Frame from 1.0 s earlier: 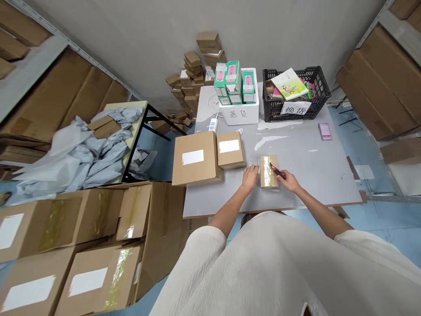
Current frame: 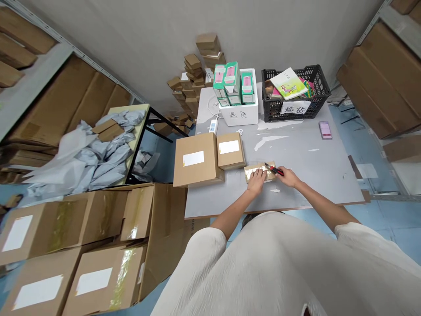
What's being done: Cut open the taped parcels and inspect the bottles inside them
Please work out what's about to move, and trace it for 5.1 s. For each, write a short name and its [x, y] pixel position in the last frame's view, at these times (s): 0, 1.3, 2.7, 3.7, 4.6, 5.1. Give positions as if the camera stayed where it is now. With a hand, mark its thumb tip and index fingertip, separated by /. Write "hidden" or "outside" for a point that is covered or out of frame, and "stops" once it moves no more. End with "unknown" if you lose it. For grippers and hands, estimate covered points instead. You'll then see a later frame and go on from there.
red and black utility knife: [275, 170] [282, 169] [288, 178] stops
left hand: [259, 184]/[267, 171] [265, 183]/[268, 175] [265, 184]/[269, 175] [264, 184]/[268, 175] [264, 175]/[265, 168] [264, 172]/[267, 165]
right hand: [276, 174]/[276, 171] [284, 169]/[283, 170] [285, 180]/[286, 181] [283, 181]/[284, 182] [286, 181]/[282, 177] [285, 180]/[280, 174]

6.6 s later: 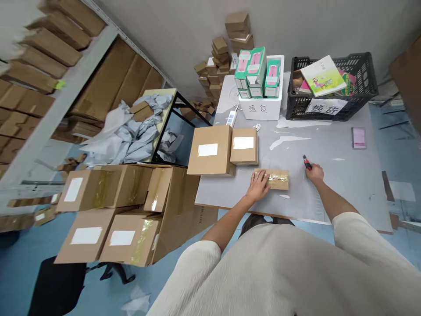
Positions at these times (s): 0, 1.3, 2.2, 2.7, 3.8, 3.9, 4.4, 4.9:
small taped cardboard parcel: [271, 180] [277, 176] [280, 170] [278, 173] stops
red and black utility knife: [308, 164] [304, 170] [304, 168] hidden [304, 169] [305, 168] [303, 168] [303, 174]
left hand: [268, 187]/[270, 176] [264, 182]/[263, 169] [266, 179]/[268, 176] [265, 183]/[266, 183] [263, 186]/[264, 171] [262, 186]/[262, 171] [265, 185]/[268, 160] [265, 185]/[267, 159]
right hand: [306, 169]/[309, 167] [295, 168]/[298, 167] [295, 167]/[295, 159] unknown

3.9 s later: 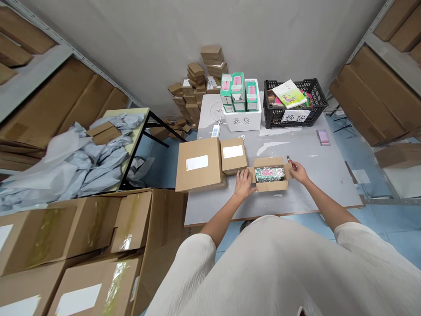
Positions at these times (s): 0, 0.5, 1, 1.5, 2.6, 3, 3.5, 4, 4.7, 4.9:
green and white product box: [269, 175] [269, 175] [267, 174] [266, 176] [265, 175] [266, 175] [267, 175] [268, 169] [280, 148] [284, 148]
left hand: [257, 188]/[255, 174] [259, 187]/[258, 164] [260, 187]/[257, 163] [260, 187]/[257, 164] [260, 188]/[256, 164] [260, 188]/[257, 164] [262, 187]/[262, 163] [263, 185]/[261, 163] [264, 183]/[261, 164] [265, 182]/[261, 164]
right hand: [290, 170]/[289, 162] [290, 169]/[287, 166] [263, 176]/[258, 174] [265, 176]/[265, 178] [262, 181]/[260, 173] [262, 182]/[260, 174] [267, 181]/[264, 173] [273, 173]/[271, 163] [283, 150]/[287, 140] [289, 149]/[292, 138]

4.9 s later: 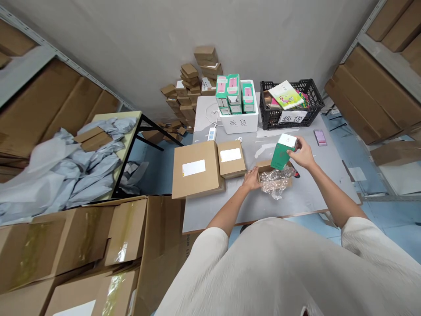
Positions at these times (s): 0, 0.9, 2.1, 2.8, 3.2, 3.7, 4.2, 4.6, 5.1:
small taped cardboard parcel: [274, 177] [270, 165] [265, 148] stops
green and white product box: [284, 152] [282, 158] [267, 172] [266, 175] stops
clear bubble wrap: [276, 182] [282, 205] stops
left hand: [264, 185]/[259, 167] [262, 176]/[262, 175] [266, 180]/[261, 164] [266, 183]/[263, 168] [266, 184]/[262, 168] [266, 184]/[262, 169] [266, 184]/[263, 170] [267, 184]/[261, 166] [266, 184]/[265, 170]
right hand: [288, 152]/[291, 140] [286, 161]/[289, 149] [268, 178]/[272, 168] [269, 182]/[268, 168] [270, 180]/[266, 169] [268, 181]/[264, 176] [270, 176]/[264, 173] [270, 166]/[267, 161] [268, 176]/[265, 166]

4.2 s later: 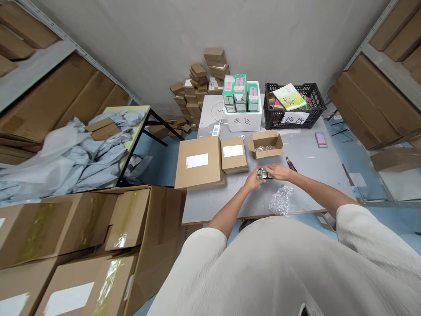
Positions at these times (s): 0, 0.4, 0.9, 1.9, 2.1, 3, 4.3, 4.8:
pink bottle with silver cap: hidden hidden hidden [265, 174] [265, 173] [264, 170] [273, 156] [271, 153]
left hand: [266, 181]/[263, 167] [267, 181]/[261, 163] [266, 181]/[265, 167] [265, 183]/[262, 174] [264, 181]/[261, 177] [262, 179]/[261, 171] [264, 175]/[261, 159] [270, 164]/[265, 151]
right hand: [269, 173]/[264, 170] [270, 163]/[267, 159] [268, 173]/[265, 164] [270, 171]/[269, 172] [267, 174]/[268, 173] [264, 174]/[268, 168] [275, 150]/[281, 146] [273, 142]/[279, 143]

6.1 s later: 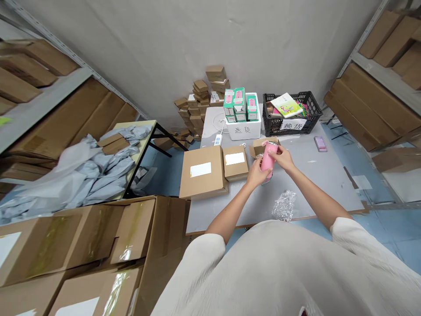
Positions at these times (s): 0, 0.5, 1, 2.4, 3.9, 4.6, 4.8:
left hand: [272, 169]/[265, 157] [274, 173]/[265, 158] [274, 170]/[266, 159] [268, 160]/[272, 162] [269, 168]/[264, 157] [261, 174]/[260, 163] [260, 174]/[260, 167]
right hand: [268, 151]/[271, 149] [266, 152]/[271, 150] [268, 151]/[268, 151] [273, 147]/[272, 152] [265, 166]/[265, 149] [270, 156]/[273, 144] [269, 158]/[272, 147]

